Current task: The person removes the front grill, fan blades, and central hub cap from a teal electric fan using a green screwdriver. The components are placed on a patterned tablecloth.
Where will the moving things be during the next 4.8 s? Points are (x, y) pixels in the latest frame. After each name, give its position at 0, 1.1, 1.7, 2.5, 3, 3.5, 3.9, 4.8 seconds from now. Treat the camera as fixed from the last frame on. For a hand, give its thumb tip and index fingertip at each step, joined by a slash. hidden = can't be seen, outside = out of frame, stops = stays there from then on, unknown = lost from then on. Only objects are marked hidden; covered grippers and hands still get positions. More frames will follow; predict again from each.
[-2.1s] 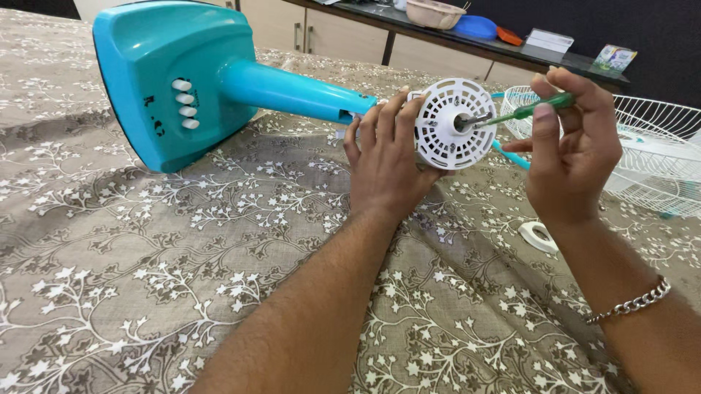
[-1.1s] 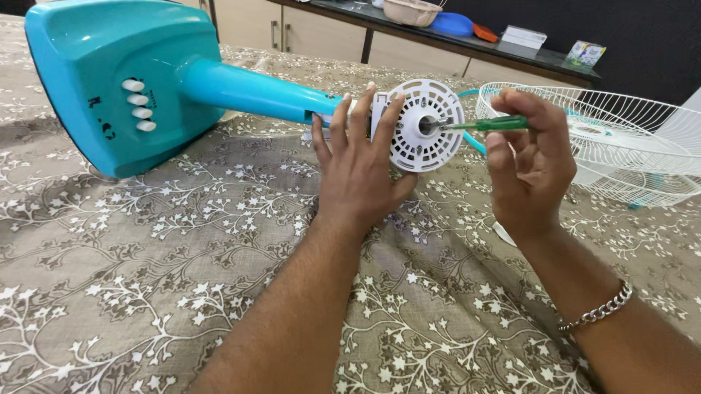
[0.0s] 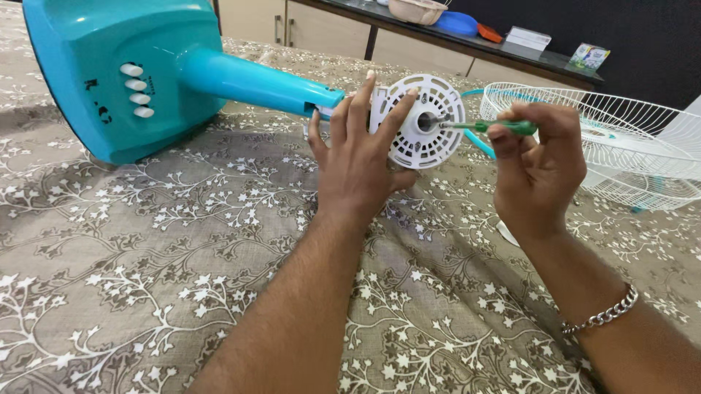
green screwdriver: (486, 127) (490, 119) (480, 121) (499, 115) stops
left hand: (414, 188)/(413, 96) (413, 177)/(408, 102) (413, 171)/(398, 96) (415, 171)/(391, 95) stops
right hand: (501, 128)/(516, 111) (511, 124)/(518, 100) (497, 124)/(507, 111) (507, 112)/(527, 100) (501, 117)/(522, 106) (505, 114)/(530, 98) (496, 113)/(516, 101) (505, 112)/(534, 75)

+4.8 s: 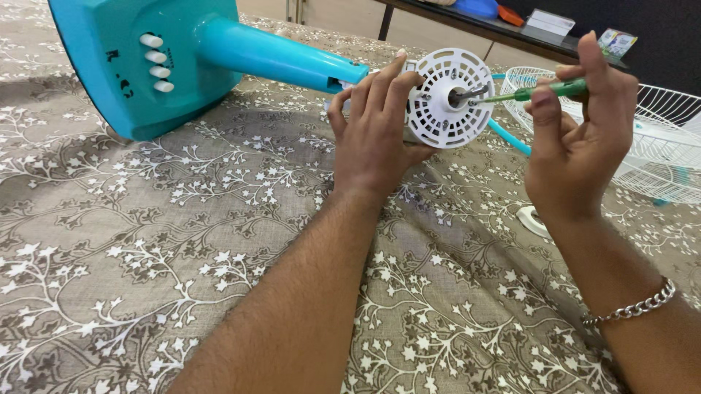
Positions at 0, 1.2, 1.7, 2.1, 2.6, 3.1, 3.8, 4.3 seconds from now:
green screwdriver: (530, 94) (510, 107) (514, 94) (567, 118) (545, 159) (558, 50) (524, 83) (518, 69)
small metal screw: (470, 103) (474, 107) (488, 101) (534, 128) (516, 177) hidden hidden hidden
right hand: (541, 93)/(576, 53) (472, 115)/(483, 111) (493, 97)/(498, 90) (535, 127)/(541, 133) (520, 171)/(526, 176) (577, 42)/(558, 58) (516, 84)/(525, 72) (505, 74)/(540, 36)

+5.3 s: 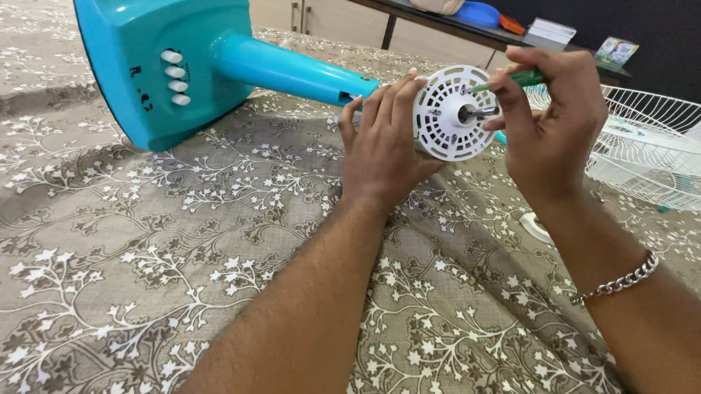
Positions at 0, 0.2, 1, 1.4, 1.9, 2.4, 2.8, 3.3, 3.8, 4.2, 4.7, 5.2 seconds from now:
green screwdriver: (513, 80) (515, 79) (507, 79) (508, 84) (514, 84) (514, 86) (514, 94) (510, 101) (504, 117) (502, 107) stops
small metal screw: (463, 90) (463, 91) (464, 90) (462, 91) (463, 92) (463, 91) (461, 106) (463, 105) (462, 104) stops
left hand: (448, 169)/(418, 78) (448, 168)/(420, 77) (444, 169)/(418, 79) (446, 168)/(417, 78) (444, 169)/(417, 79) (446, 167)/(418, 76) (437, 184)/(421, 74) (431, 187)/(418, 81) (430, 186)/(417, 80) (432, 182)/(416, 78) (424, 186)/(416, 77) (421, 183)/(413, 77)
right hand: (498, 77)/(515, 57) (511, 71)/(532, 48) (503, 84)/(519, 54) (501, 80)/(524, 54) (511, 82)/(529, 52) (511, 85)/(529, 59) (519, 93)/(539, 59) (504, 110)/(525, 79) (487, 123)/(508, 91) (507, 116)/(512, 102) stops

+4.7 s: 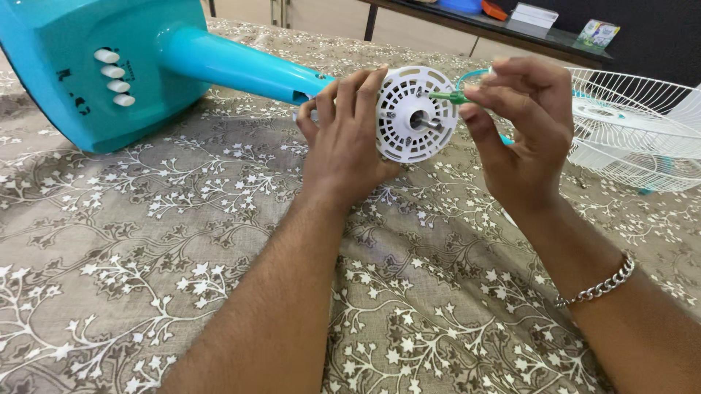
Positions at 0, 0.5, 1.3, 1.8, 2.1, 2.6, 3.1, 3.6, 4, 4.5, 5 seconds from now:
green screwdriver: (458, 97) (459, 97) (461, 95) (459, 90) (455, 91) (457, 94) (471, 87) (458, 86) (459, 89) (467, 86) (467, 95)
left hand: (397, 179)/(380, 68) (394, 176)/(377, 68) (407, 171)/(380, 67) stops
right hand: (468, 105)/(473, 93) (467, 104)/(473, 88) (459, 103)/(470, 74) (466, 99)/(470, 76) (464, 96)/(469, 82) (470, 96)/(474, 81) (480, 86)/(495, 52) (466, 89)/(471, 70) (466, 91)/(479, 68) (473, 97)/(480, 80) (477, 95)/(477, 72)

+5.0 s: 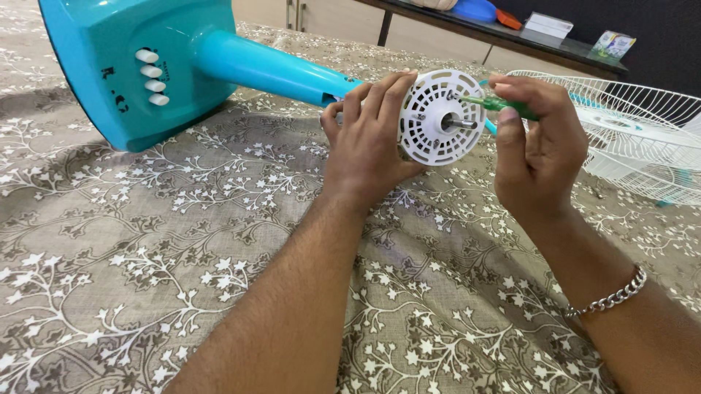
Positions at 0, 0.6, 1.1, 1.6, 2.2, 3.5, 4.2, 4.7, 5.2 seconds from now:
green screwdriver: (496, 104) (487, 100) (502, 103) (501, 101) (479, 93) (482, 83) (486, 82) (559, 103) (546, 156)
small metal screw: (452, 97) (452, 97) (452, 97) (450, 100) (448, 101) (453, 102) (453, 101) (520, 127) (515, 178)
right hand: (506, 104)/(508, 82) (497, 105)/(505, 86) (496, 101)/(517, 79) (461, 100)/(468, 103) (446, 106)/(466, 106) (459, 118)/(460, 97) (454, 108)/(465, 105) (521, 124)/(523, 128) (516, 177)/(523, 180)

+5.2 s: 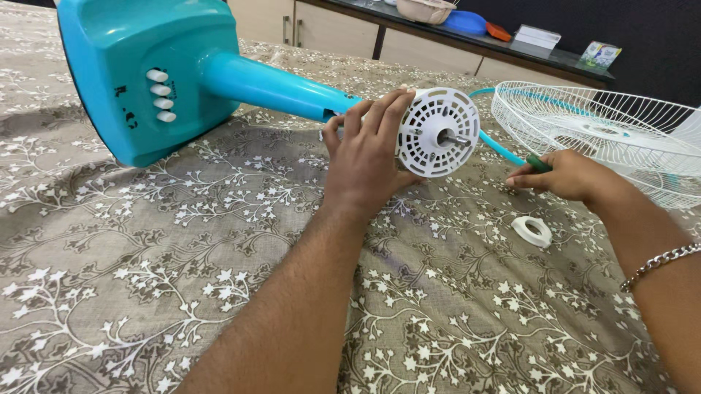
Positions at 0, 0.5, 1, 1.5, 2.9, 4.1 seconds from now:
green screwdriver: (538, 164) (541, 109) (525, 117) (495, 131) (481, 140) (479, 136)
small metal screw: (432, 156) (432, 156) (432, 156) (439, 138) stops
left hand: (423, 187)/(409, 94) (429, 176)/(401, 89) (433, 165)/(407, 90) (434, 168)/(397, 87) (432, 176)/(406, 90) (430, 178)/(404, 91)
right hand: (510, 185)/(517, 188) (577, 83)/(541, 107) (549, 106)/(531, 109) (487, 129)/(496, 122) (471, 142)/(480, 124) (492, 144)/(496, 118)

